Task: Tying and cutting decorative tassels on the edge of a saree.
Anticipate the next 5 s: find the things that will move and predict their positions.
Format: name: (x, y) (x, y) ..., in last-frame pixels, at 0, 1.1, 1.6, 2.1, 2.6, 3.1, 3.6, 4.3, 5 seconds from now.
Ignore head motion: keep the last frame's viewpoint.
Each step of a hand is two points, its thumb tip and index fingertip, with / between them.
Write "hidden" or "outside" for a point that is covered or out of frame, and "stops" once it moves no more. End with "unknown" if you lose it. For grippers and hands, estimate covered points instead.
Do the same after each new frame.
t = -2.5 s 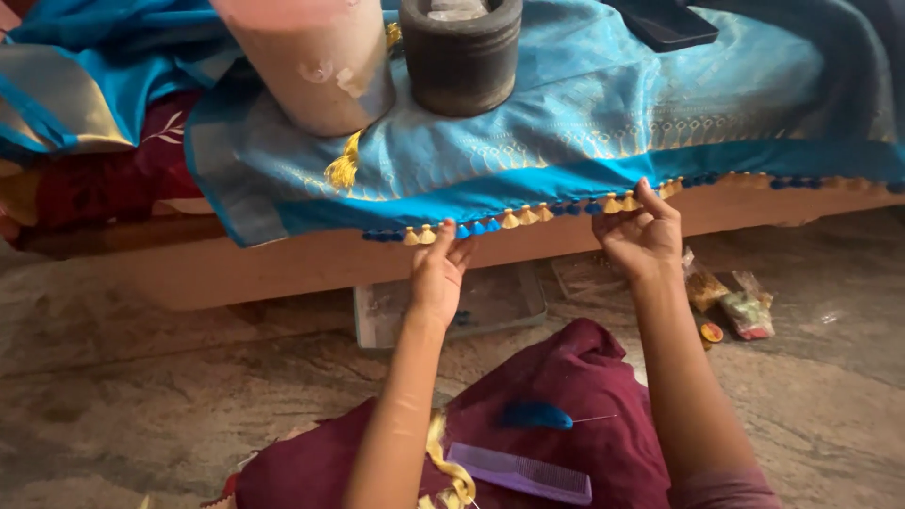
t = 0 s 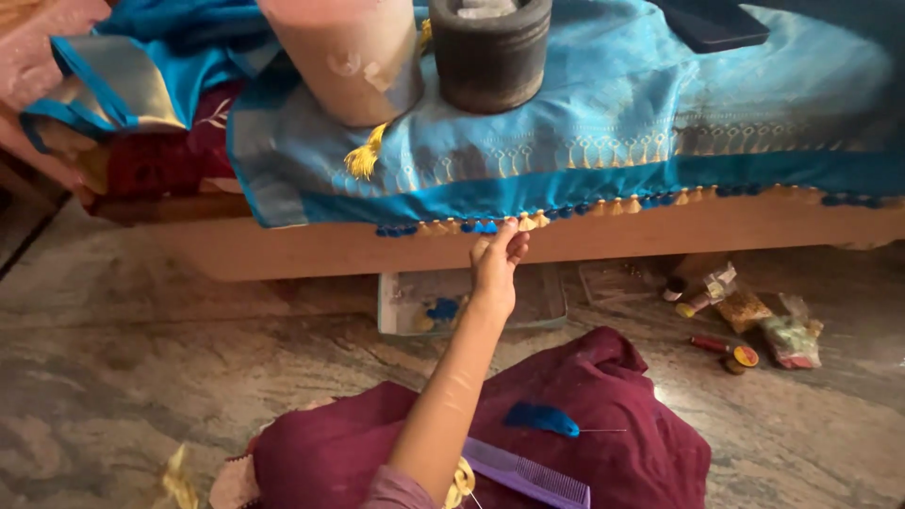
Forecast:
blue silk saree with tassels: (594, 120) (593, 88) (625, 108) (625, 108) (625, 108) (625, 108) (637, 132) (666, 113) (683, 114)
black smartphone: (711, 23) (711, 23) (711, 23) (711, 23) (703, 48) (576, 43) (607, 48) stops
dark stone mortar: (489, 48) (489, 48) (489, 48) (489, 48) (489, 48) (540, 10) (528, 17) outside (581, 12)
left hand: (510, 223)/(514, 223) (481, 231)/(511, 218) (471, 222)/(500, 212) (501, 263)/(521, 257) (481, 77)/(450, 31) (493, 101)/(439, 39) (501, 104)/(422, 28) (514, 95)/(432, 22) (515, 96)/(438, 11)

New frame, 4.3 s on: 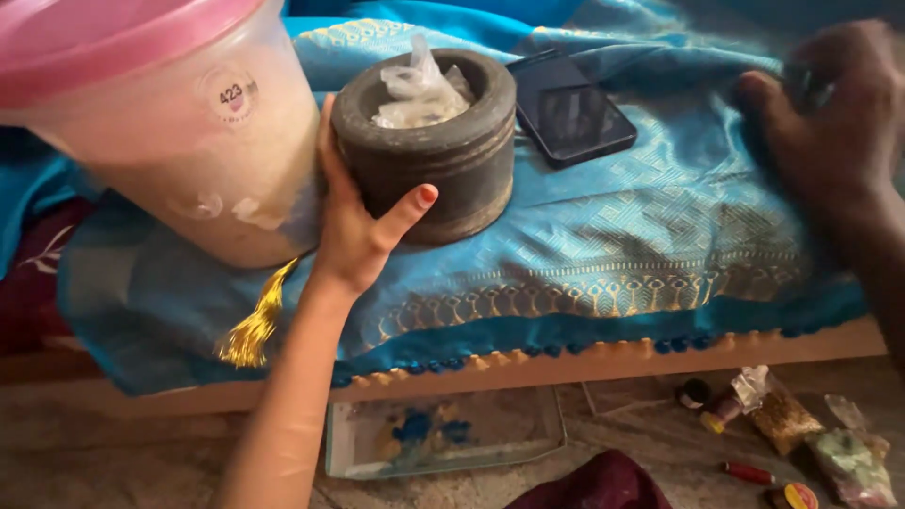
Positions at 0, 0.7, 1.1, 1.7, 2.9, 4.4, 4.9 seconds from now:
blue silk saree with tassels: (622, 212) (642, 218) (666, 189) (711, 174) (792, 205) (677, 228) (596, 223)
dark stone mortar: (427, 147) (431, 152) (428, 142) (593, 63) (578, 104) (624, 126) (624, 126)
plastic container with pink lid: (177, 113) (177, 113) (177, 113) (177, 113) (177, 113) (354, 112) (229, 94)
left hand: (430, 195)/(328, 103) (431, 196)/(333, 91) (440, 188)/(356, 82) (625, 96)/(496, 1) (601, 143)/(498, 58) (284, 131)/(285, 125) (258, 120)/(266, 116)
right hand: (750, 95)/(788, 94) (673, 139)/(726, 156) (710, 85)/(715, 150) (890, 68)/(893, 49) outside (438, 221)/(466, 118) (313, 210)/(352, 122)

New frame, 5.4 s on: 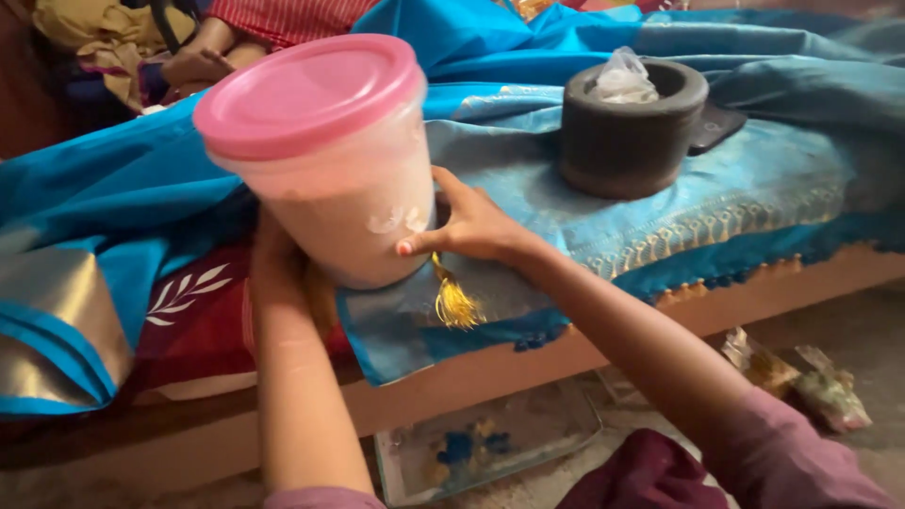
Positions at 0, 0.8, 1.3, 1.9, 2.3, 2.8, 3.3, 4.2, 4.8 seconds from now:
blue silk saree with tassels: (665, 205) (672, 228) (709, 227) (702, 188) (700, 201) (635, 193) (649, 191) (634, 189) (661, 203)
dark stone mortar: (631, 127) (631, 127) (631, 127) (680, 129) (636, 148) (514, 178) (527, 179) stops
plastic container with pink lid: (334, 163) (360, 159) stops
left hand: (267, 176)/(280, 172) (394, 366)/(375, 366) (408, 375)/(407, 387) (726, 115)/(685, 99) (697, 133)/(628, 125) (562, 164)/(506, 165) (568, 176)/(521, 166) (513, 202)/(485, 142) (382, 253)/(293, 175)
right hand: (402, 252)/(413, 168) (512, 324)/(516, 301) (784, 182)/(821, 159) (803, 142)/(839, 127) (816, 143)/(849, 128) (813, 145)/(851, 124) (815, 144)/(859, 120) (744, 146)/(759, 131) (476, 275)/(481, 257)

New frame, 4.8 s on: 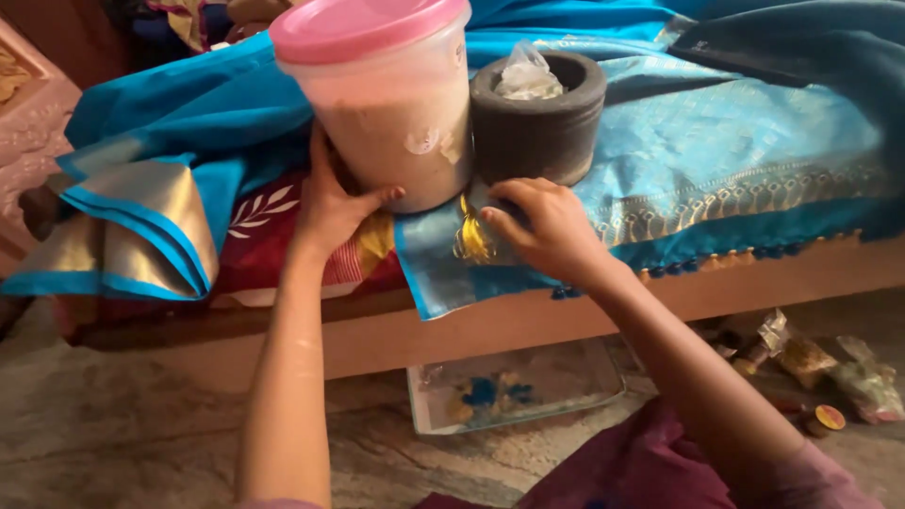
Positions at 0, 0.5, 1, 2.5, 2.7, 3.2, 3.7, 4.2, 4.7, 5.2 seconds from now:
blue silk saree with tassels: (679, 148) (685, 137) (676, 133) (700, 147) (692, 145) (692, 152) (691, 155) (687, 147) (699, 145) (686, 140)
plastic container with pink lid: (389, 99) (384, 78) (379, 75) (380, 115) stops
gold thread bundle: (472, 236) (411, 227) (381, 222) stops
left hand: (402, 192)/(324, 110) (383, 158)/(316, 109) (378, 146)/(308, 103) (414, 314)/(426, 324) (408, 314)/(422, 322) (557, 296)/(560, 290) (554, 300)/(559, 289) (585, 301)/(593, 297) (577, 294)/(595, 281) (623, 288)/(630, 284)
right hand: (487, 214)/(494, 198) (436, 216)/(454, 188) (405, 218)/(434, 194) outside outside (873, 165)/outside (879, 165)/outside (878, 159)/outside (872, 160)/outside (856, 157)/outside

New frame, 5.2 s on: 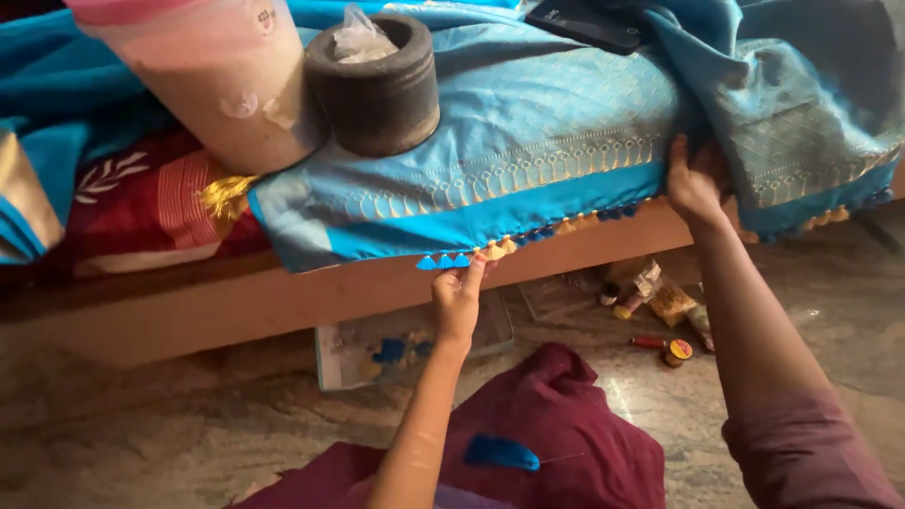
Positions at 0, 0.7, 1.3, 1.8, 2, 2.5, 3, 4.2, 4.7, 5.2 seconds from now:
blue silk saree with tassels: (537, 120) (526, 115) (529, 108) (532, 111) (530, 112) (534, 109) (535, 108) (549, 104) (543, 111) (525, 122)
left hand: (480, 260)/(489, 256) (478, 243)/(480, 239) (460, 235)/(483, 225) (472, 230)/(496, 223) (518, 228)/(521, 223) (473, 234)/(512, 218) (475, 236)/(518, 219) (434, 244)/(446, 229) (418, 222)/(427, 217) (411, 223)/(428, 215)
right hand: (679, 138)/(719, 127) (668, 130)/(714, 118) (676, 128)/(720, 117) (677, 128)/(724, 116) (678, 127)/(725, 113) (686, 130)/(733, 117) (679, 150)/(721, 130) (518, 240)/(497, 219) (526, 211)/(497, 209) (537, 192)/(519, 193)

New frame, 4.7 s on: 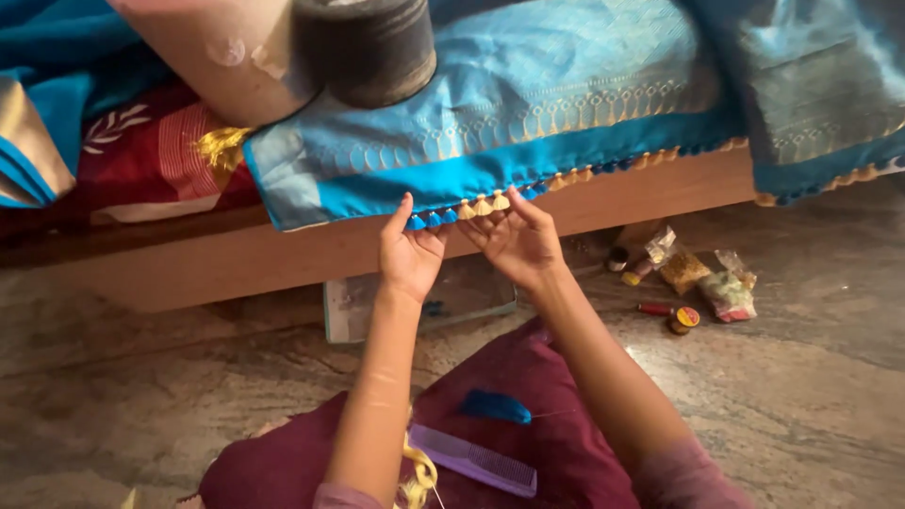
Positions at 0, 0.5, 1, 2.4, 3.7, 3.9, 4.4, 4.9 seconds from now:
blue silk saree with tassels: (537, 78) (517, 90) (532, 80) (555, 83) (561, 81) (565, 79) (574, 76) (561, 74)
left hand: (404, 196)/(414, 190) (396, 196)/(414, 189) (397, 199)/(412, 193) (529, 181)/(537, 174) (547, 158)/(552, 154) (546, 162)/(553, 156) (555, 160)/(577, 154) (646, 167)/(667, 165)
right hand: (514, 187)/(485, 184) (528, 167)/(509, 168) (590, 153)/(565, 147) (683, 135)/(668, 135) (719, 146)/(698, 148) (743, 150)/(722, 153) (784, 156)/(768, 161) (731, 172)/(725, 170)

